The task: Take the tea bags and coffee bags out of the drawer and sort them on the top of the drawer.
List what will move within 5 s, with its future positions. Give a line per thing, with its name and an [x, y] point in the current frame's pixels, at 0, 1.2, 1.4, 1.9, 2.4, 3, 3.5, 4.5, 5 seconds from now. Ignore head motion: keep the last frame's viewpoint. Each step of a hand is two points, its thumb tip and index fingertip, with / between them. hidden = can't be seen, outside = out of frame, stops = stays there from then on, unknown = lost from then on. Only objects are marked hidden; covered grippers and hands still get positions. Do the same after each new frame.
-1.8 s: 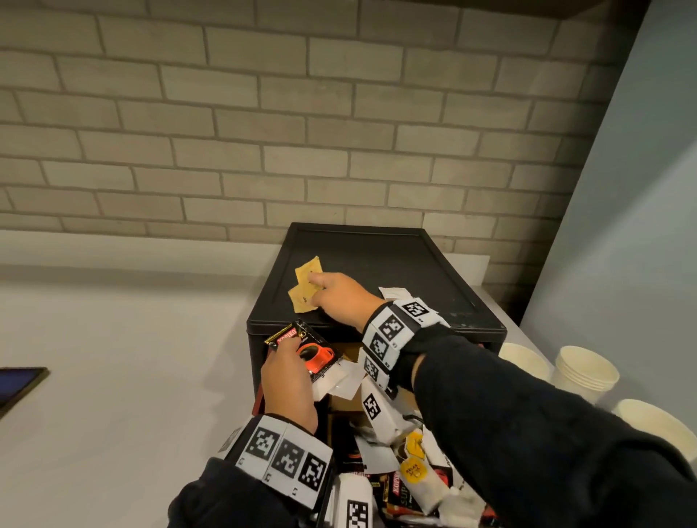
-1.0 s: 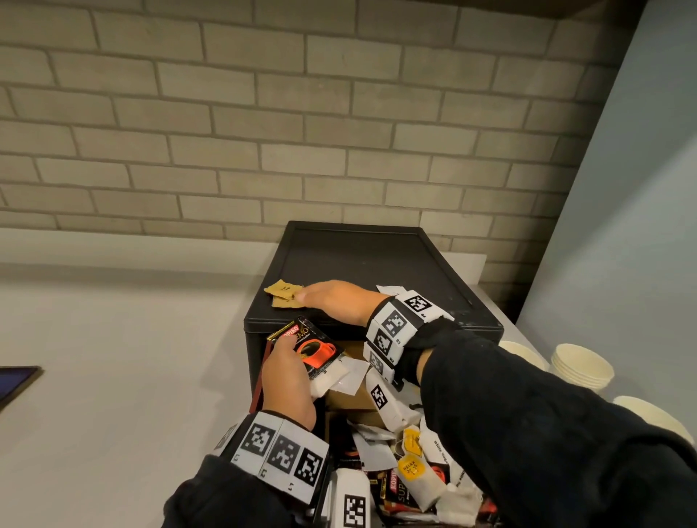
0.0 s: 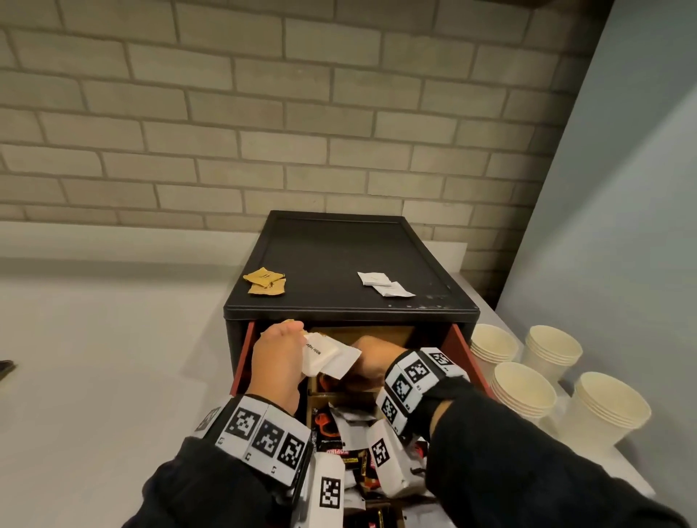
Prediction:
white sugar packet: [317, 353] [349, 278] [327, 278] [310, 281] stops
white creamer packet: [341, 360] [344, 333] [326, 326] [324, 318] [372, 275] stops
white creamer packet: hidden hidden hidden hidden [324, 334] [345, 328] [374, 281] hidden hidden
brown sugar packets: hidden [301, 323] [270, 313] [271, 315] [295, 314] [314, 315] [318, 319] [264, 263] [269, 276]
orange and gold sachet: hidden hidden hidden hidden [336, 320] [332, 358] [345, 343] [283, 316] [307, 320]
left hand: [298, 340]/[303, 322] [329, 335]/[319, 310] [311, 324]/[301, 301] [308, 317]/[296, 300] [309, 331]/[311, 297] [330, 332]/[318, 290] [331, 343]/[330, 293] [283, 315]/[266, 301] [294, 308]/[291, 299]
right hand: [344, 369]/[345, 379] [354, 272]/[350, 272] [338, 284]/[338, 269] [326, 316]/[315, 295] [368, 280]/[367, 270] [350, 318]/[349, 324] [382, 279]/[379, 264] [283, 261]/[270, 253] [307, 308]/[297, 302]

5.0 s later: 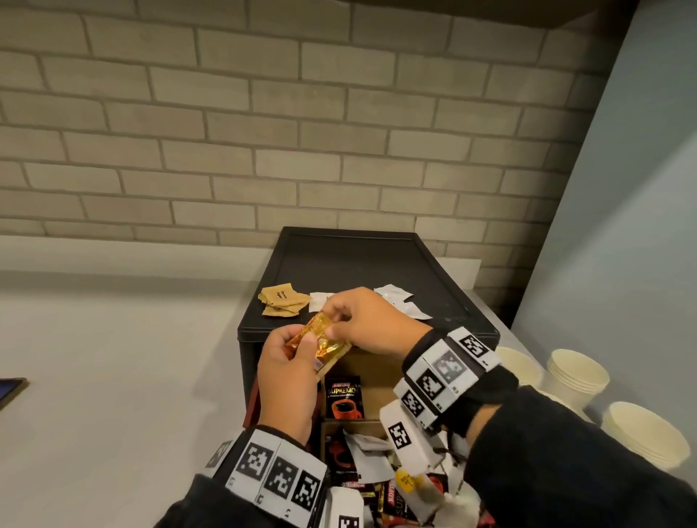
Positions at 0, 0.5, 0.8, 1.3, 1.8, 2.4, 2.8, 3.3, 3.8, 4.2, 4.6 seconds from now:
white creamer packet: hidden [393, 308] [393, 308] [370, 300] [361, 293] [370, 302] stops
orange and gold sachet: [322, 343] [373, 328] [402, 319] [446, 306] stops
orange and gold sachets: hidden hidden hidden hidden hidden hidden hidden hidden hidden [364, 435] [357, 399]
left hand: [310, 331]/[307, 322] [335, 365]/[336, 352] [339, 374]/[341, 365] [346, 375]/[347, 368] [345, 378]/[345, 371] [347, 378]/[347, 371] [386, 436]/[384, 437] outside/[391, 440] [368, 485]/[375, 445] [343, 476]/[341, 435] [345, 431]/[342, 407]
right hand: [323, 331]/[314, 325] [430, 313]/[426, 312] [398, 307]/[396, 314] [357, 306]/[362, 282] [363, 298]/[363, 279] [404, 280]/[402, 264] [517, 341]/[484, 320] outside/[525, 475] outside/[534, 447] outside/[535, 445] outside/[525, 467]

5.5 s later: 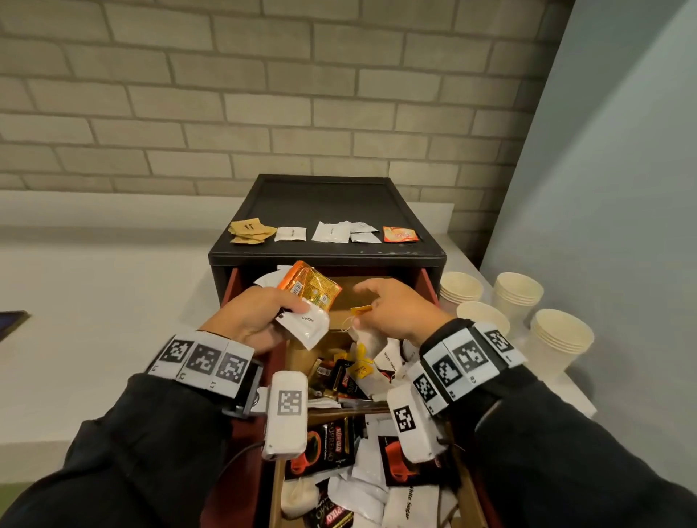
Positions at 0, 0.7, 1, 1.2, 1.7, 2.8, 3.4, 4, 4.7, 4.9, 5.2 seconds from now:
orange and gold sachets: [310, 286] [287, 283] [289, 285] [289, 285] [285, 285] [261, 277] [272, 275] [306, 267] [318, 254] [344, 249] [366, 264]
white creamer packet: [306, 324] [294, 321] [293, 324] [294, 324] [291, 323] [283, 314] [291, 312] [305, 322] [304, 314] [300, 313] [298, 309]
white creamer packets: [272, 278] [251, 281] [253, 283] [252, 283] [247, 284] [228, 285] [238, 281] [264, 282] [259, 280] [252, 282] [244, 278]
black and red coffee sachet: hidden hidden hidden hidden hidden hidden hidden [294, 289] [282, 276] [281, 278] [271, 273]
orange and gold sachet: hidden hidden hidden hidden hidden [345, 222] [371, 229] [382, 221] stops
white creamer packet: hidden hidden hidden hidden hidden hidden hidden hidden [286, 255] [306, 250] [353, 291]
tea bag with yellow tag: [365, 365] [307, 351] stops
left hand: [309, 312]/[317, 300] [292, 305]/[294, 286] [293, 308]/[293, 286] [293, 309]/[293, 290] [289, 307]/[287, 288] [270, 298]/[261, 283] [282, 295]/[271, 268] [300, 304]/[307, 268] [298, 298]/[299, 269] [292, 297]/[286, 269] [281, 290]/[270, 263]
right hand: [350, 322]/[349, 288] [295, 405]/[323, 386] [310, 428]/[317, 386] [310, 409]/[310, 372] [316, 389]/[324, 383] [366, 199]/[365, 212] [378, 217]/[381, 214] [296, 263]/[299, 251] [313, 242]/[314, 242] [338, 236]/[342, 238] [360, 252]/[361, 256]

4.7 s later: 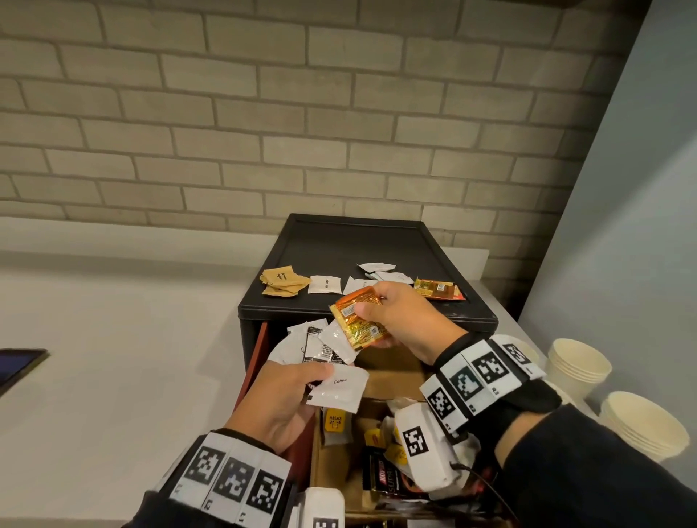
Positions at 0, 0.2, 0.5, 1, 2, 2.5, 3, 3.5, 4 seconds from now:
orange and gold sachets: [359, 318] [387, 311] [410, 329] [391, 355] [428, 283] stops
white creamer packet: [340, 388] [334, 381] [331, 376] [366, 351] hidden hidden hidden hidden hidden
white creamer packets: [292, 344] [282, 342] [274, 337] [269, 338] [303, 338] [305, 338] [316, 345] [336, 344] [415, 382]
black and red coffee sachet: [320, 346] [317, 345] [306, 339] [306, 347] [353, 354] [344, 372] [360, 387] stops
white creamer packet: [339, 342] [360, 332] [417, 390] [417, 390] [417, 390] hidden hidden hidden hidden
left hand: [334, 367]/[337, 333] [326, 364]/[320, 327] [314, 354]/[302, 320] [308, 346]/[300, 313] [316, 340]/[312, 324] [317, 369]/[310, 320] [324, 344]/[318, 320] [318, 348]/[329, 338] [356, 412]/[361, 415]
right hand: [352, 302]/[354, 300] [380, 295]/[383, 297] [402, 313]/[403, 317] [379, 336]/[382, 340] [352, 331]/[346, 314] [354, 383]/[345, 369] [338, 358]/[325, 345] [341, 353]/[354, 353] [420, 363]/[421, 358]

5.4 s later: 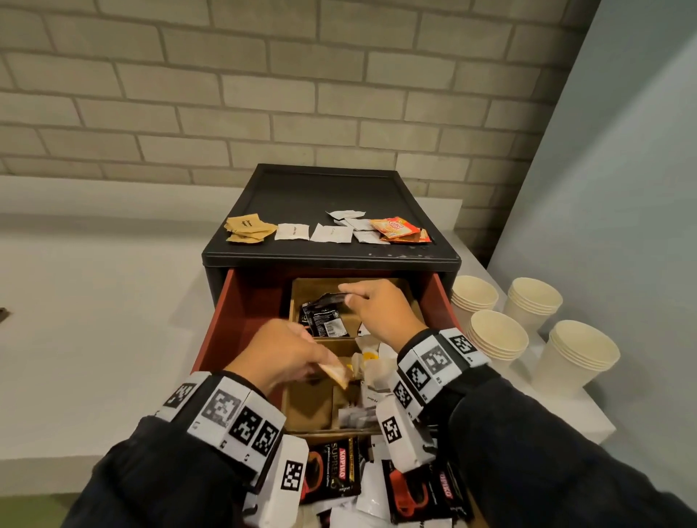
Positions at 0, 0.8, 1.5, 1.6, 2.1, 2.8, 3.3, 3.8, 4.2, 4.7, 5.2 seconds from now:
black and red coffee sachet: [332, 299] [343, 319] stops
orange and gold sachet: [334, 373] [303, 331] [311, 336] [312, 348] [319, 336] [328, 319] [321, 315] [318, 314] stops
bunch of white and brown packets: [355, 417] [349, 407] [348, 382] [346, 357] [324, 332] [303, 309] [296, 304] [293, 303] stops
tea bag with yellow tag: hidden hidden hidden hidden hidden [356, 378] [353, 390] [295, 399] stops
tea bag with yellow tag: hidden hidden hidden hidden hidden hidden hidden [358, 387] [322, 398] stops
tea bag with yellow tag: hidden hidden hidden hidden hidden hidden hidden hidden hidden [362, 355] [331, 353]
left hand: [333, 359]/[320, 355] [291, 325]/[287, 291] [321, 314]/[317, 319] [338, 309]/[327, 329] [343, 336]/[349, 327] [314, 309]/[309, 298] [309, 304]/[300, 295] [305, 302]/[297, 295] stops
right hand: [348, 292]/[338, 283] [358, 424]/[352, 385] [361, 391]/[349, 376] [356, 368]/[343, 359] [313, 356]/[310, 312] [391, 402]/[389, 375] [375, 372]/[361, 371] [380, 393]/[359, 362] [355, 340]/[351, 332] [356, 333]/[344, 333] [363, 359]/[339, 350]

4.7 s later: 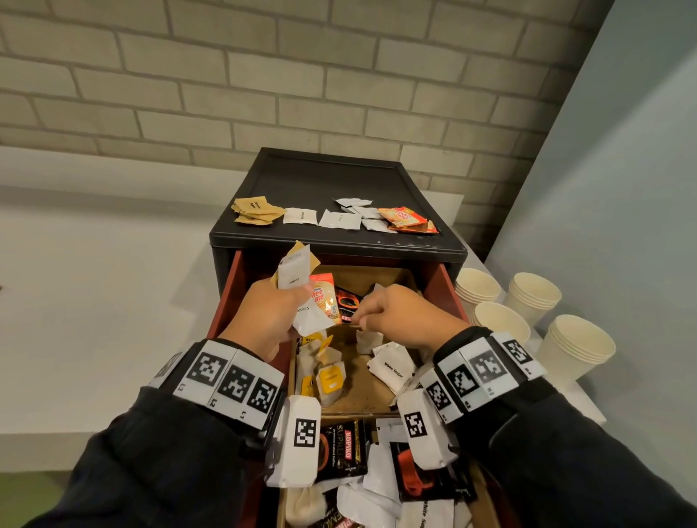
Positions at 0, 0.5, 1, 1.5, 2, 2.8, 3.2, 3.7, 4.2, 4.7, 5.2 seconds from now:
bunch of white and brown packets: [300, 284] [300, 284] [301, 284] [301, 284] [302, 285] [308, 292] [322, 311] [335, 281] [297, 262] [264, 251] [257, 249]
bunch of white packets and black sachet: [393, 367] [393, 367] [379, 374] [395, 395] [393, 396] [394, 365] [363, 315] [348, 322] [329, 300] [301, 281] [294, 276]
tea bag with yellow tag: [368, 341] [337, 338] [345, 346] stops
white creamer packet: hidden hidden hidden hidden hidden hidden hidden hidden hidden [392, 347] [373, 279]
left hand: [312, 287]/[302, 278] [312, 286]/[305, 278] [312, 287]/[305, 278] [313, 288]/[304, 280] [314, 290]/[302, 281] [320, 297]/[310, 290] [334, 334]/[350, 325] [371, 320]/[369, 324] [332, 301]/[333, 295] [306, 278]/[305, 269] [299, 274]/[293, 263]
right hand: [364, 318]/[351, 319] [370, 344]/[345, 336] [385, 398]/[362, 352] [390, 375]/[397, 375] [410, 436]/[401, 397] [407, 342]/[395, 337] [373, 315]/[364, 295] [353, 316]/[342, 298] [399, 304]/[394, 303] [408, 330]/[389, 322] [395, 274]/[377, 262]

